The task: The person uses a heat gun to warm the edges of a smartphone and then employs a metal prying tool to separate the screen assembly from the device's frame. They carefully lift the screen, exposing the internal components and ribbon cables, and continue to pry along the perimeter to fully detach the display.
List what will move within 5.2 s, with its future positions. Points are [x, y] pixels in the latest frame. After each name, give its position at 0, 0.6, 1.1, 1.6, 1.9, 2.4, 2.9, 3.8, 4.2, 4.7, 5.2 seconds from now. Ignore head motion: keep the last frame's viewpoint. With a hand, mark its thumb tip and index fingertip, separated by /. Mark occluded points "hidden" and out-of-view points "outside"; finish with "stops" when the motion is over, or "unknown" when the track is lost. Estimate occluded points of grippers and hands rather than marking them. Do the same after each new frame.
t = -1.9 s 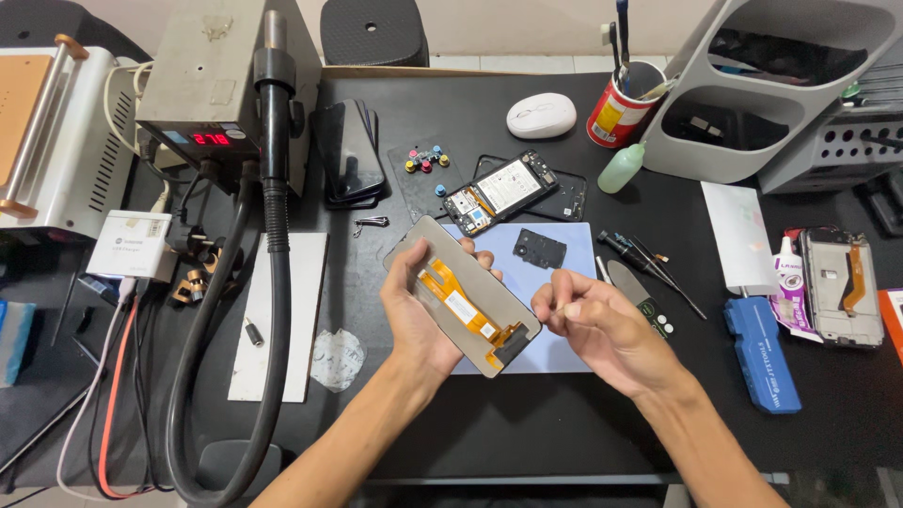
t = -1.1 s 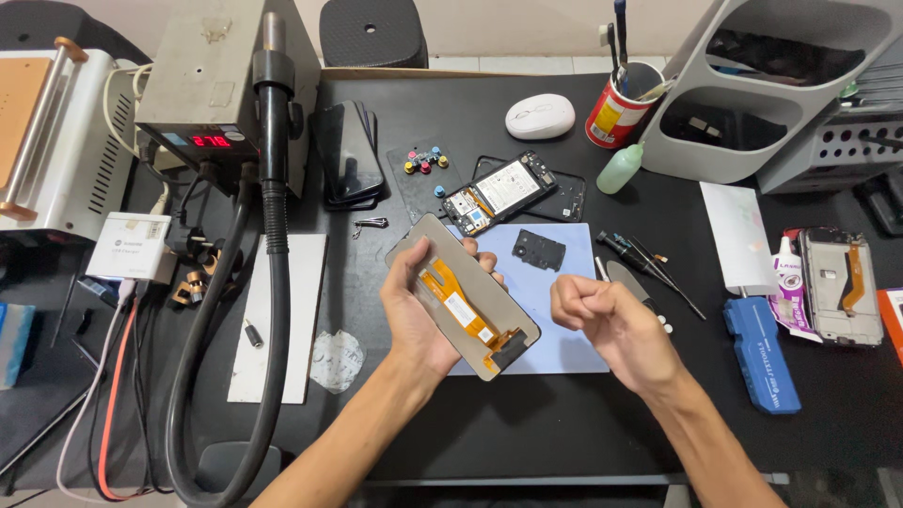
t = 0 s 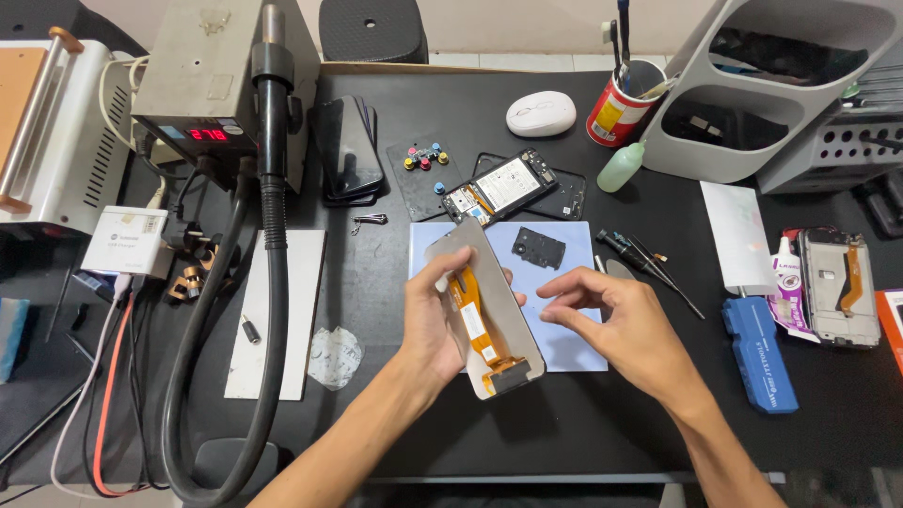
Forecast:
phone display panel with orange ribbon cable: [484, 309] [508, 330] [515, 338] [516, 340] [508, 334] [508, 332] [513, 341] [514, 342] [512, 339] [513, 340] [516, 346]
left hand: [462, 254]/[492, 258] [521, 289]/[528, 296] [536, 302]/[543, 303] [530, 285]/[541, 306] [490, 257]/[541, 289] [499, 264]/[538, 295] [519, 288]/[538, 289] [495, 266]/[544, 293] [473, 254]/[534, 285] [489, 262]/[548, 292] [500, 276]/[550, 297]
right hand: [549, 313]/[544, 297] [556, 310]/[544, 308] [553, 320]/[559, 324] [548, 327]/[570, 314] [560, 313]/[559, 312] [554, 321]/[548, 321] [548, 333]/[566, 331] [558, 322]/[566, 322] [567, 319]/[560, 317] [560, 329]/[556, 332] [556, 343]/[569, 340]

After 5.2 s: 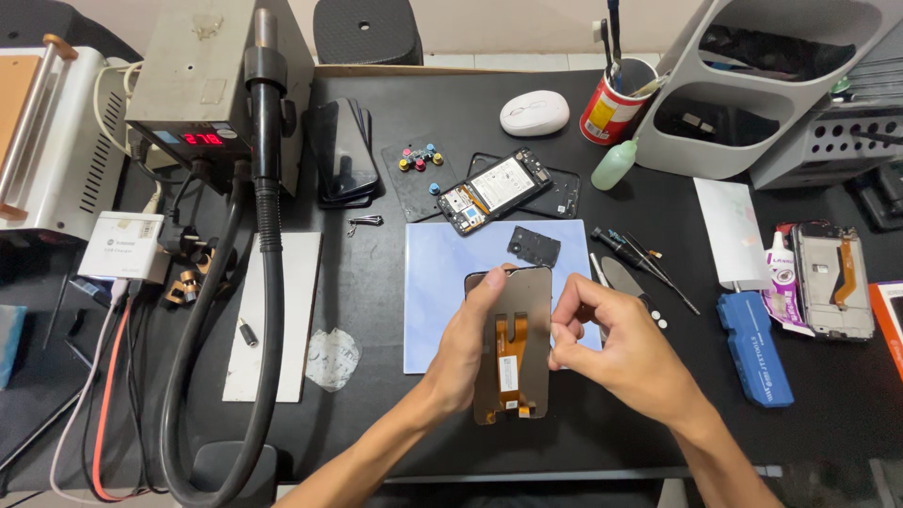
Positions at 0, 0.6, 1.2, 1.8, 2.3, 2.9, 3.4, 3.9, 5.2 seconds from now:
phone display panel with orange ribbon cable: [509, 344] [510, 338] [508, 338] [510, 347] [510, 354] [505, 349] [503, 343] [505, 336] [513, 363]
left hand: [493, 274]/[543, 294] [466, 263]/[527, 297] [452, 260]/[540, 299] [449, 248]/[544, 281] [459, 247]/[551, 292] [455, 242]/[547, 292] [448, 239]/[544, 286] [449, 246]/[542, 284] [461, 256]/[551, 304]
right hand: [549, 341]/[563, 337] [545, 330]/[563, 319] [555, 321]/[568, 319] [576, 311]/[584, 319] [586, 314]/[591, 314] [584, 300]/[590, 331] [558, 317]/[549, 299] [556, 320]/[548, 313] [618, 295]/[623, 286]

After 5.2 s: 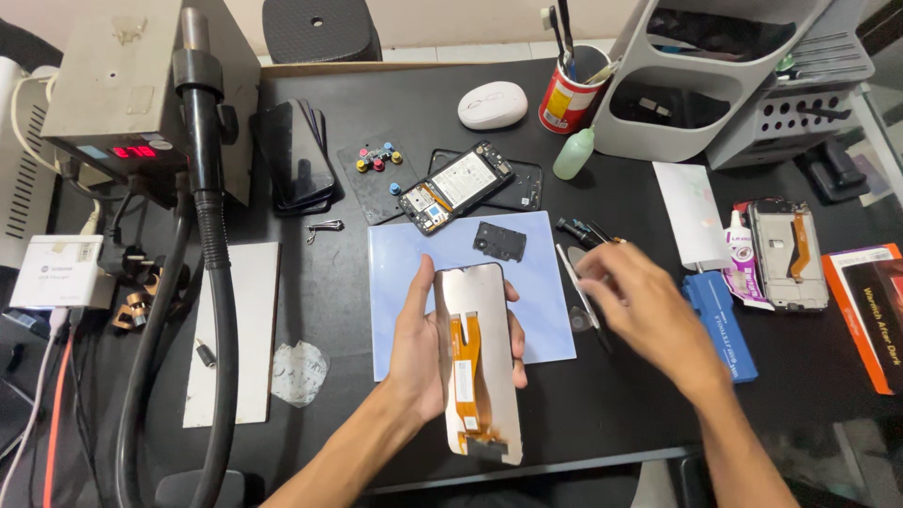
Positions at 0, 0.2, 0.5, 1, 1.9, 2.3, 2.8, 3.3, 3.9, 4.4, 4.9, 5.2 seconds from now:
dark metal tweezers: [600, 236] [600, 236] [630, 253] [661, 250] hidden [434, 373] [425, 376] [440, 375] [449, 368] [435, 373] stops
left hand: [420, 257]/[514, 300] [427, 259]/[521, 309] [430, 260]/[524, 310] [416, 261]/[512, 304] [444, 291]/[476, 289] [446, 310]/[468, 307] [445, 315]/[472, 315] [447, 315]/[475, 315] [451, 315]/[481, 315] [449, 316]/[475, 318] [452, 318]/[474, 315] [452, 319]/[477, 323]
right hand: [581, 286]/[587, 276] [643, 274]/[655, 254] [646, 275]/[653, 271] [694, 247]/[701, 247] [577, 344]/[603, 330] [542, 384]/[567, 365] [513, 399]/[537, 393] [507, 398]/[525, 394] [516, 400]/[527, 392] [519, 385]/[544, 383] [524, 383]/[543, 378] [519, 384]/[538, 385]

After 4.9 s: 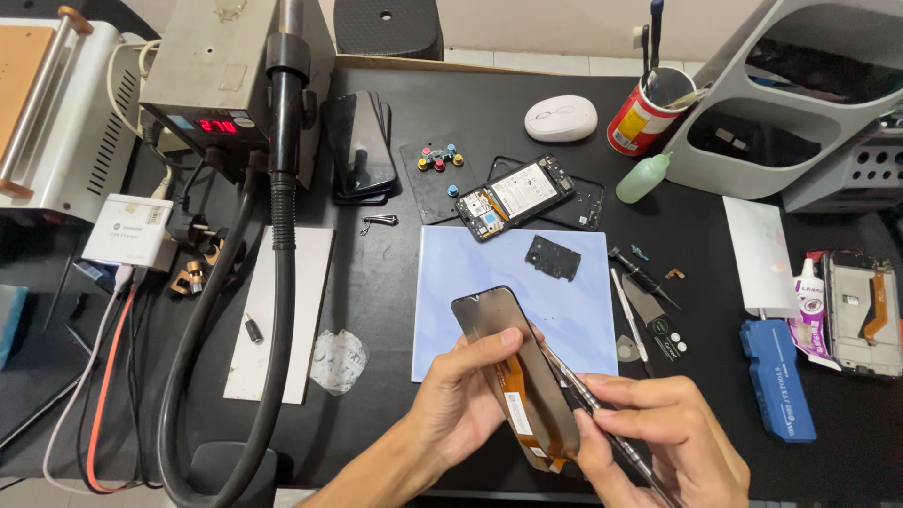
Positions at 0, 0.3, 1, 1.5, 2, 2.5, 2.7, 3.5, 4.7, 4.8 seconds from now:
phone display panel with orange ribbon cable: [516, 378] [518, 384] [524, 387] [516, 384] [520, 386] [520, 388] [520, 387] [506, 362] stops
dark metal tweezers: [600, 416] [591, 416] [613, 424] [588, 421] [590, 424] [593, 422] [613, 429] [649, 385] [585, 382] [585, 382]
left hand: [511, 332]/[531, 332] [511, 334]/[534, 341] [515, 339]/[540, 344] [508, 333]/[533, 339] [513, 334]/[537, 341] [514, 336]/[541, 342] [514, 335]/[541, 342] [490, 314]/[513, 312] [492, 322]/[511, 320] [493, 323]/[513, 322]
right hand: [583, 411]/[605, 409] [577, 411]/[600, 416] [595, 415]/[621, 416] [574, 417]/[598, 426] [569, 411]/[590, 418] [574, 412]/[590, 421] [585, 409]/[604, 420] [744, 421]/[630, 354] [576, 396]/[574, 356] [574, 397]/[573, 356]

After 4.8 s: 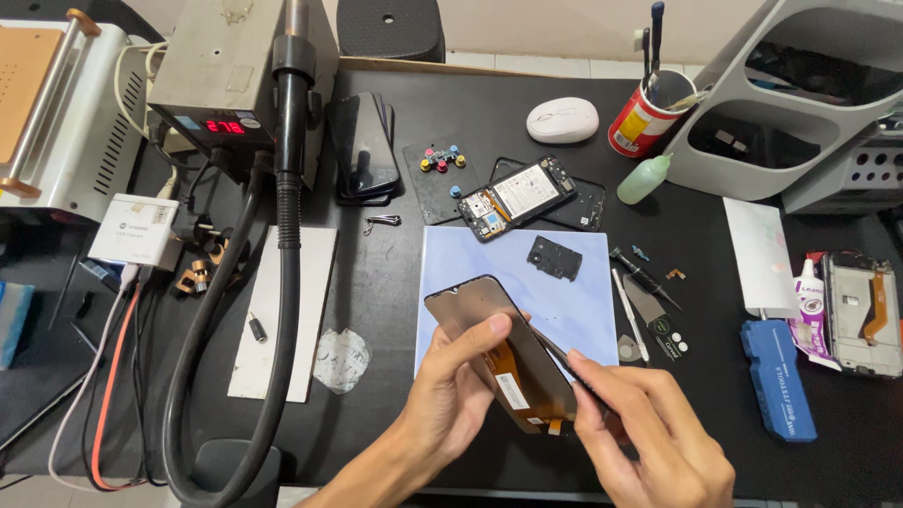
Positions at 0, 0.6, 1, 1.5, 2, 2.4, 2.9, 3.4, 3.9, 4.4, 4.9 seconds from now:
phone display panel with orange ribbon cable: [506, 357] [510, 362] [516, 371] [526, 386] [532, 391] [533, 394] [536, 391] [534, 396] [545, 412] [553, 425] [549, 426]
dark metal tweezers: [588, 380] [588, 365] [587, 375] [642, 395] [643, 385] [644, 390] [623, 369] [629, 374] [641, 358] [639, 357] [662, 359]
left hand: [497, 321]/[516, 320] [500, 320]/[519, 316] [504, 321]/[524, 319] [533, 348]/[547, 339] [552, 370]/[557, 361] [563, 374]/[563, 369] [569, 375]/[574, 378] [563, 371]/[565, 364] [566, 383]/[574, 384] [567, 386]/[581, 379] [560, 379]/[577, 379]
right hand: [577, 394]/[577, 354] [596, 385]/[589, 344] [595, 388]/[576, 347] [579, 393]/[588, 352] [588, 396]/[588, 381] [583, 399]/[595, 393] [579, 385]/[598, 370] [581, 385]/[608, 379] [603, 398]/[613, 399] [625, 392]/[625, 397] [649, 382]/[654, 411]

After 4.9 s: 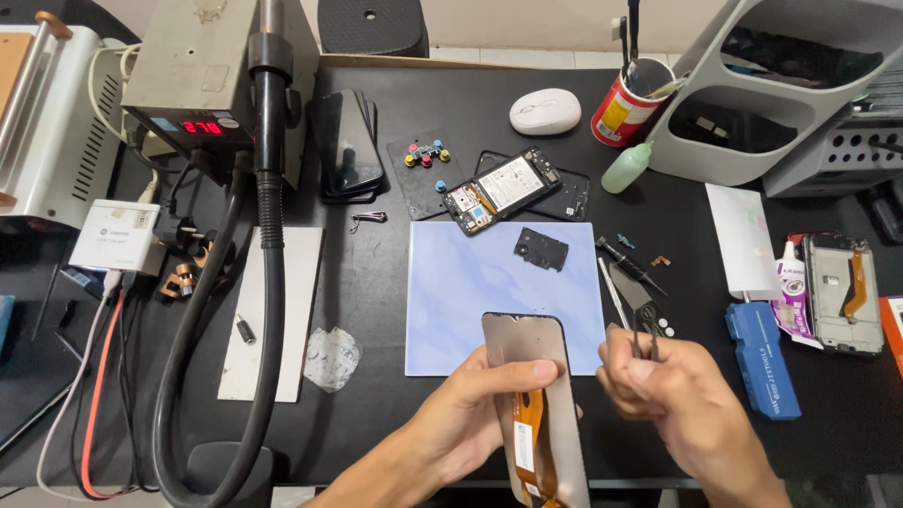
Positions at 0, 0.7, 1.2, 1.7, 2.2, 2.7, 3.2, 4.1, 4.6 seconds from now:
phone display panel with orange ribbon cable: [536, 413] [527, 393] [524, 387] [520, 385] [524, 393] [523, 390] [524, 389] [526, 392] [536, 405]
dark metal tweezers: [645, 343] [643, 373] [608, 353] [603, 358] [636, 341] [633, 356] [615, 349] [621, 364] [634, 382]
left hand: [545, 366]/[563, 366] [548, 368]/[552, 371] [555, 359]/[555, 360] [548, 355]/[551, 351] [542, 354]/[549, 356] [550, 363]/[553, 366] [555, 365]/[555, 365] [544, 357]/[551, 355] [539, 359]/[557, 354]
right hand: [633, 366]/[639, 394] [584, 399]/[584, 378] [566, 374]/[580, 356] [558, 361]/[584, 355] [586, 366]/[584, 359] [580, 381]/[584, 367] [569, 384]/[582, 365] [568, 368]/[590, 364] [576, 382]/[593, 381]

